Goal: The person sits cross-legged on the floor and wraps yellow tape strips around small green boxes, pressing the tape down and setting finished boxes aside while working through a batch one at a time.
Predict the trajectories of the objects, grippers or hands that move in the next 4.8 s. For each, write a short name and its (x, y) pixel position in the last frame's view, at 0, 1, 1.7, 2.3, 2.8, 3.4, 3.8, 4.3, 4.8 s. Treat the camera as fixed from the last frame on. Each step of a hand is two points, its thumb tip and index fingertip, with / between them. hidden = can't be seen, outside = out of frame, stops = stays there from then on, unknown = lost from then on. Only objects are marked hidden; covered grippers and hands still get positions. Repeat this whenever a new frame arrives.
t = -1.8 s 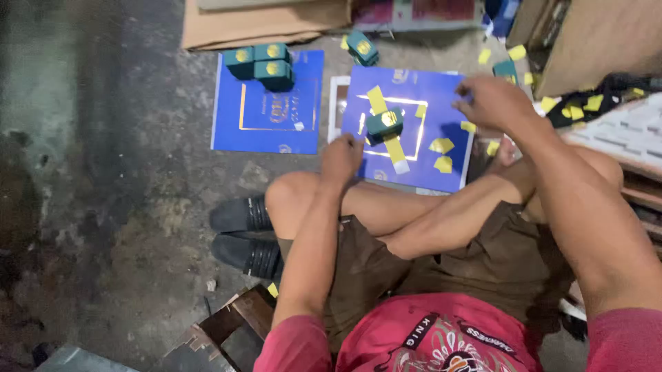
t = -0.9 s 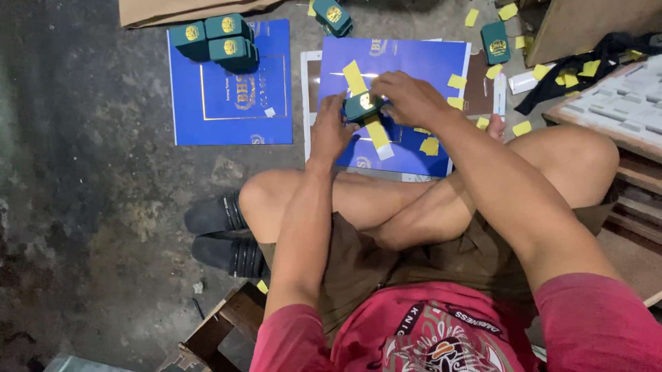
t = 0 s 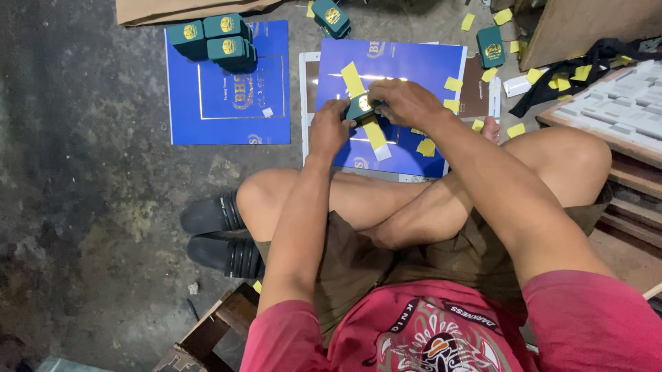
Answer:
yellow tape strip: (371, 129) (339, 63) (327, 105) (313, 90) (336, 99) (337, 111) (336, 111) (341, 110) (325, 91)
left hand: (355, 124)/(349, 102) (356, 106)/(346, 103) (356, 107)/(348, 92) (352, 107)/(352, 95) (360, 113)/(356, 106) stops
right hand: (379, 109)/(369, 99) (363, 75)/(350, 61) (362, 85)/(359, 82) (368, 101)/(362, 101) (362, 102)/(369, 104) (397, 136)/(390, 125) (395, 134)/(387, 120) (381, 129)/(374, 121) (366, 104)/(364, 105)

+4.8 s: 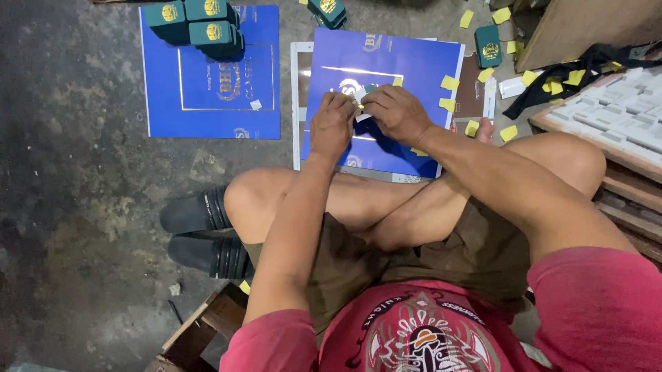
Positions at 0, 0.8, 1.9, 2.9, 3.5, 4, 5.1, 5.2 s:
green box with gold emblem: (366, 100) (363, 105) (364, 108) (355, 110) (362, 107) (366, 103) hidden hidden
blue sheet with gold print: (383, 103) (383, 103) (383, 103) (383, 103) (383, 103) (383, 103) (350, 103) (359, 106)
left hand: (361, 113)/(356, 113) (352, 117)/(356, 112) (357, 109)/(352, 112) (349, 104)/(346, 105) (349, 113)/(354, 98) (354, 118)/(358, 89) (328, 82)/(315, 64) (333, 93)/(320, 70)
right hand: (366, 107)/(364, 108) (366, 115)/(363, 98) (364, 103)/(370, 94) (360, 100)/(368, 85) (366, 112)/(361, 92) (375, 119)/(371, 90) unknown

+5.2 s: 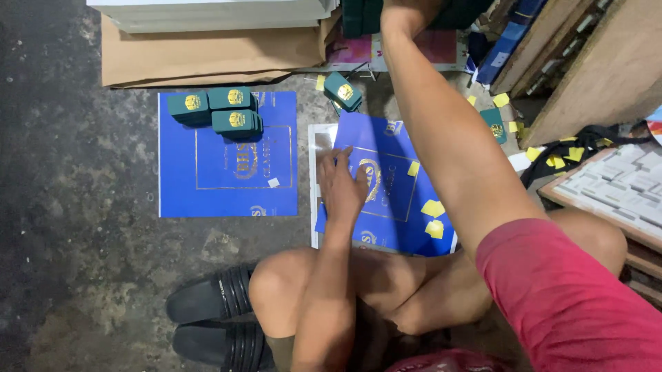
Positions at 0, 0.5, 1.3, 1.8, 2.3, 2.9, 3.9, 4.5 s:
yellow tape strip: hidden hidden hidden hidden hidden outside (412, 208) (414, 188)
blue sheet with gold print: (390, 185) (396, 175) (395, 167) (387, 173) stops
left hand: (364, 172)/(351, 150) (382, 219)/(371, 165) (384, 191)/(364, 170) (385, 193)/(369, 181) (386, 197)/(373, 180) (380, 191)/(368, 177) (381, 193)/(370, 177) (379, 179)/(368, 163)
right hand: outside (505, 73)/(528, 51) (565, 146)/(556, 135) (531, 166)/(522, 150) (553, 162)/(543, 159) (610, 124)/(616, 127) (405, 210)/(399, 198) outside

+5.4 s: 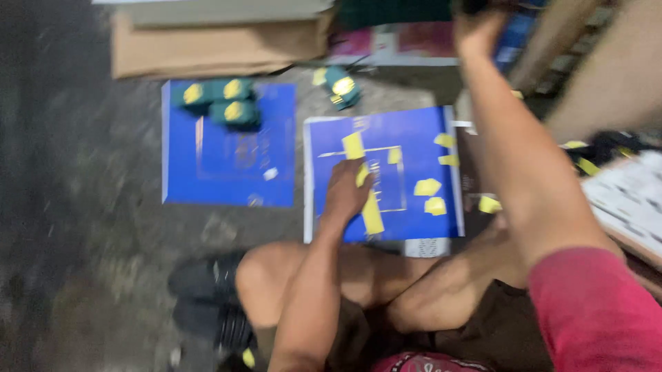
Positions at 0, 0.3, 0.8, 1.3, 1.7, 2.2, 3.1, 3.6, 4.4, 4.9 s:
green box with gold emblem: (236, 114) (236, 114) (236, 114) (239, 130) (246, 140) (258, 163) (263, 181) (265, 184) (371, 195) (372, 190)
yellow tape strip: (364, 183) (363, 188) (373, 214) stops
left hand: (370, 179)/(361, 161) (360, 177)/(351, 162) (201, 131)/(212, 139) (230, 129)/(234, 136) (240, 144)/(239, 148) (264, 179)/(242, 156) (269, 202)/(253, 167) (274, 204)/(254, 170) (370, 207)/(358, 169) (371, 204)/(356, 164)

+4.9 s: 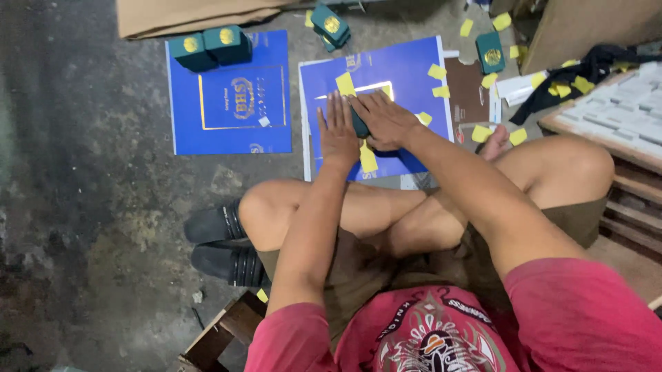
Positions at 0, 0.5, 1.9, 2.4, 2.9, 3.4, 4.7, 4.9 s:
yellow tape strip: (366, 154) (366, 154) (366, 154) (366, 154) (366, 154) (366, 154) (365, 139) (366, 145)
left hand: (360, 139)/(342, 98) (372, 134)/(351, 92) (363, 142)/(348, 110) (357, 140)/(339, 105) (359, 143)/(338, 111) (350, 122)/(336, 130) (354, 162)/(346, 159) (365, 165)/(355, 160)
right hand: (368, 136)/(349, 93) (377, 130)/(351, 72) (373, 137)/(354, 97) (371, 135)/(354, 99) (369, 138)/(358, 97) (361, 120)/(366, 111) (381, 155)/(388, 150) (382, 158)/(391, 154)

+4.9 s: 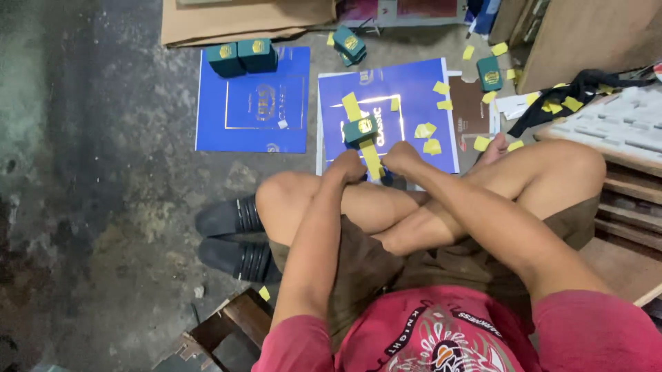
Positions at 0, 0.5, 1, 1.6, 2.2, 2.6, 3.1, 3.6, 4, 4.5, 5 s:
yellow tape strip: (368, 151) (365, 147) (370, 144) (356, 108) (362, 108) (366, 107) (365, 108) (365, 108) (362, 108) (361, 106) (347, 109)
left hand: (368, 169)/(358, 166) (371, 166)/(367, 160) (364, 173)/(365, 156) (363, 152)/(361, 151) (363, 150)/(363, 152) (362, 150)/(364, 152) (363, 150)/(363, 153) (362, 150)/(364, 153) (363, 150)/(363, 154) (361, 150)/(362, 154) (357, 150)/(359, 149)
right hand: (384, 164)/(392, 162) (380, 169)/(381, 162) (377, 159)/(382, 140) (371, 151)/(371, 144) (372, 149)/(371, 143) (370, 150)/(368, 146) (370, 152)/(367, 147) (370, 151)/(367, 148) (372, 152)/(369, 147) (370, 150)/(367, 146) (373, 152)/(378, 143)

